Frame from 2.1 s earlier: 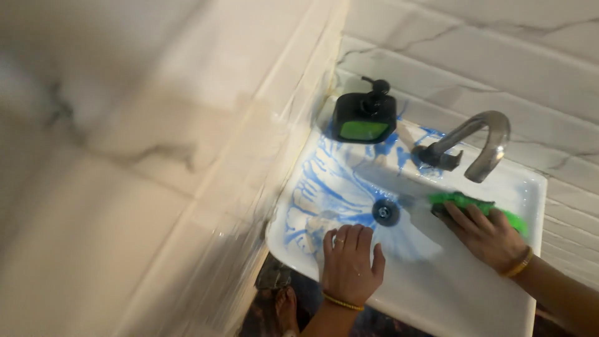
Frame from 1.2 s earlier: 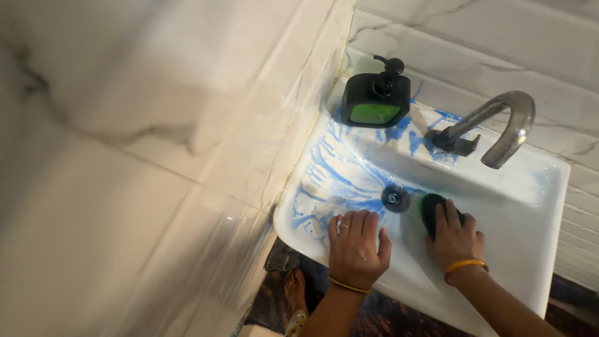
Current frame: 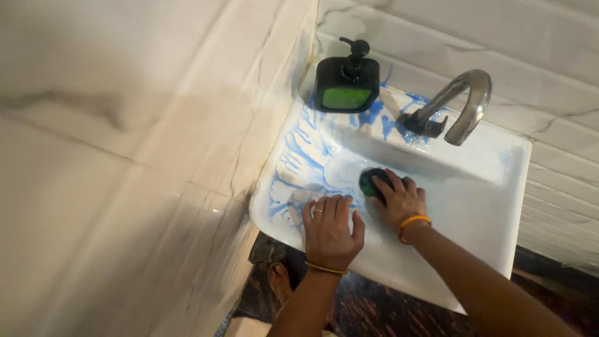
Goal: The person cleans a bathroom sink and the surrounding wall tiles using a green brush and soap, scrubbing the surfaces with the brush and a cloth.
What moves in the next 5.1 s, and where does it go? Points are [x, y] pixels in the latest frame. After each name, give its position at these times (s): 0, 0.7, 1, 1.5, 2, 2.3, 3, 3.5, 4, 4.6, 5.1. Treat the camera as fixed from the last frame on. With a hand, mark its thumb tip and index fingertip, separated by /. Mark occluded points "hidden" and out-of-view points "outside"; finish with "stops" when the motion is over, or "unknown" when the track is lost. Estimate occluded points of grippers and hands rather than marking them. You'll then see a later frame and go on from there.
black scrub brush with green bristles: [382, 186] [314, 192] [326, 161] [308, 194] [306, 191] [335, 197] [298, 224] [312, 226] [303, 239] [277, 175] [291, 149]
left hand: [356, 213]/[349, 199] [361, 220]/[356, 211] [348, 212]/[338, 205] [315, 207]/[293, 203] [251, 220]/[251, 221] [249, 216]/[253, 219] [257, 230]/[264, 232] [263, 265]/[266, 262] [254, 282]/[257, 282] [248, 253]/[256, 252] [264, 216]/[270, 227]
right hand: [374, 199]/[377, 178] [321, 212]/[319, 182] [318, 183]/[319, 155] [316, 211]/[303, 186] [305, 212]/[291, 187] [331, 212]/[321, 191] [302, 247]/[289, 218] [301, 249]/[285, 230] [293, 257]/[268, 241] [262, 184]/[273, 155] [281, 162]/[301, 136]

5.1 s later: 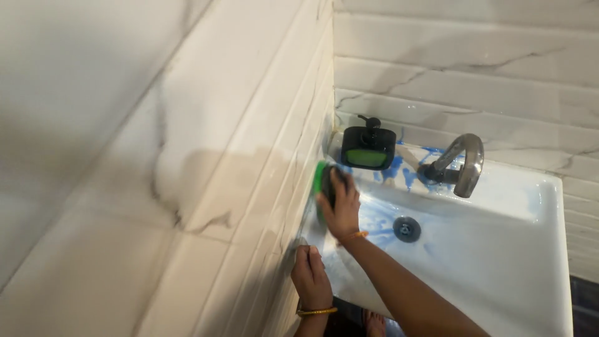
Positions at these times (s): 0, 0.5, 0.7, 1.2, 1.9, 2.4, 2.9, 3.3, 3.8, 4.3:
black scrub brush with green bristles: [328, 187] [348, 218] [326, 211] [391, 215] [337, 242] [387, 236] [394, 252] [468, 307] [390, 326] [357, 258]
left hand: [312, 247]/[317, 257] [317, 245]/[320, 254] [317, 244]/[320, 254] [321, 240]/[321, 252] [328, 234]/[326, 245] [323, 233]/[315, 237] [329, 231]/[314, 236] [333, 235]/[320, 240] [327, 240]/[325, 238] [358, 250]/[345, 248]
right hand: [320, 200]/[335, 175] [343, 234]/[347, 205] [320, 231]/[330, 199] [366, 220]/[366, 194] [340, 266]/[331, 235] [391, 254]/[372, 229] [395, 266]/[381, 242] [470, 328]/[440, 291] outside/[374, 327] [363, 272]/[358, 251]

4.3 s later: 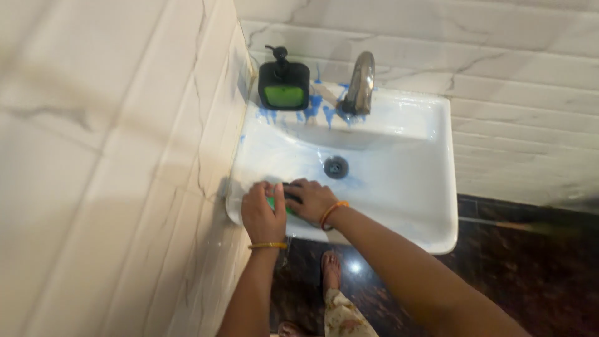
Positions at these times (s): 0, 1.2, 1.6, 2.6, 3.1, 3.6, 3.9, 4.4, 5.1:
black scrub brush with green bristles: [288, 198] [367, 186] [349, 155] [351, 158] [337, 178] [324, 161] [347, 162] [351, 160] [328, 183]
black and green soap dispenser: [284, 85] [294, 137] [332, 173] [330, 180] [320, 178] [313, 169] [315, 170] [334, 180] [310, 177]
left hand: [280, 187]/[270, 187] [291, 156]/[280, 129] [340, 191]/[328, 170] [329, 195]/[317, 171] [316, 187]/[301, 174] [311, 184]/[306, 173] [317, 188]/[304, 164] [327, 186]/[332, 171] [321, 182]/[301, 162]
right hand: [292, 208]/[290, 192] [377, 163]/[354, 174] [347, 156]/[356, 144] [345, 165]/[350, 150] [328, 197]/[336, 167] [331, 174]/[342, 146] [348, 162]/[355, 142] [342, 173]/[350, 151] [329, 187]/[333, 172]

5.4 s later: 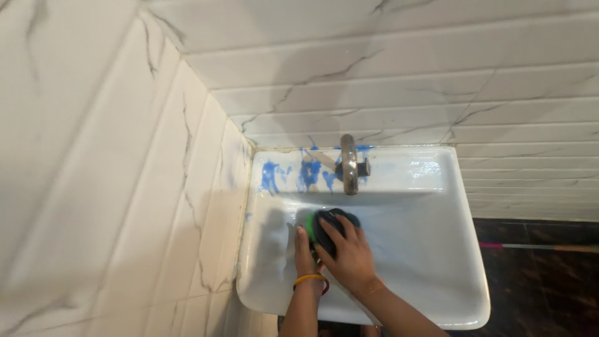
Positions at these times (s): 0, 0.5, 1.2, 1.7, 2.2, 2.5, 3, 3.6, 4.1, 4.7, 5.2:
black scrub brush with green bristles: [325, 233] [346, 228] [327, 227] [359, 209] [374, 247] [355, 249] [383, 219] [357, 252] [351, 241] [361, 239] [363, 224]
black and green soap dispenser: [319, 238] [327, 225] [315, 237] [327, 231] [330, 224] [331, 221] [348, 235] [336, 240] [338, 244] [347, 235] [344, 232]
left hand: [297, 230]/[303, 227] [324, 224]/[318, 219] [320, 236]/[313, 228] [306, 229]/[312, 231] [321, 223]/[313, 220] [328, 220]/[320, 226] [342, 235]/[335, 228] [336, 246]/[332, 229] [342, 247]/[333, 219] [344, 235]/[339, 215] [351, 245]/[339, 219]
right hand: [315, 244]/[323, 219] [338, 240]/[345, 215] [328, 235]/[331, 207] [361, 206]/[359, 196] [371, 247]/[379, 227] [342, 262]/[356, 235] [393, 209]/[384, 199] [352, 262]/[359, 231] [346, 253]/[356, 224] [354, 244]/[372, 224] [361, 216]/[366, 211]

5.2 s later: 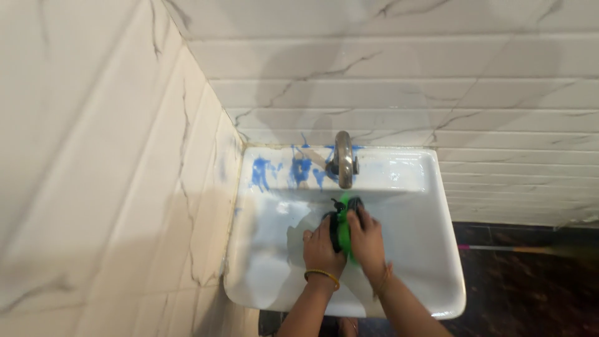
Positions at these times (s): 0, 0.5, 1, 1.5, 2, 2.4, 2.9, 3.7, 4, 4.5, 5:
black scrub brush with green bristles: [352, 221] [348, 218] [373, 235] [339, 221] [352, 227] [384, 228] [384, 224] [355, 204] [355, 217] [337, 226] [374, 168]
black and green soap dispenser: [334, 228] [331, 228] [328, 242] [325, 223] [329, 218] [350, 213] [355, 216] [353, 224] [349, 228] [323, 213] [316, 221]
left hand: [341, 241]/[329, 216] [337, 246]/[325, 219] [326, 249]/[318, 219] [309, 240]/[316, 219] [322, 209]/[313, 203] [358, 242]/[337, 191] [356, 250]/[353, 196] [360, 242]/[351, 217] [346, 247]/[347, 214] [337, 221]/[316, 211] [294, 238]/[293, 213]
right hand: [350, 213]/[355, 209] [350, 206]/[352, 206] [385, 219]/[364, 222] [344, 203]/[340, 207] [363, 215]/[358, 216] [401, 213]/[382, 216] [396, 209]/[382, 211] [356, 205]/[361, 192] [359, 210]/[358, 200] [340, 224]/[342, 211] [369, 183]/[380, 164]

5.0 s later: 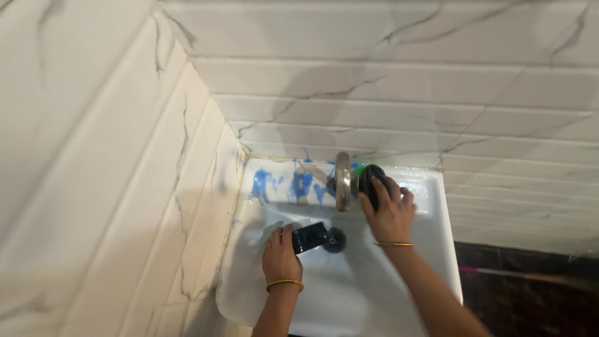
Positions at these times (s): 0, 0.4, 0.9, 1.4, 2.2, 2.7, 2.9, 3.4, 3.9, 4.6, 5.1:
black scrub brush with green bristles: [372, 185] [370, 203] [345, 199] [283, 193] [268, 166] [292, 172] [258, 169] [263, 167] [245, 231] [272, 211] [329, 209]
black and green soap dispenser: [309, 238] [326, 240] stops
left hand: [287, 252]/[288, 226] [299, 264]/[309, 246] [298, 260]/[296, 245] [301, 257]/[298, 241] [228, 246]/[243, 225] [242, 246]/[239, 225] [244, 249]/[243, 229] [250, 254]/[240, 243] [245, 262]/[233, 252] [256, 259]/[237, 251] [260, 257]/[244, 248]
right hand: [366, 200]/[378, 182] [365, 219]/[371, 197] [351, 223]/[341, 203] [285, 213]/[278, 193] [271, 182]/[270, 163] [282, 186]/[285, 167] [262, 180]/[260, 162] [253, 181]/[258, 163] [244, 245]/[244, 220] [273, 227]/[271, 206] [327, 232]/[315, 224]

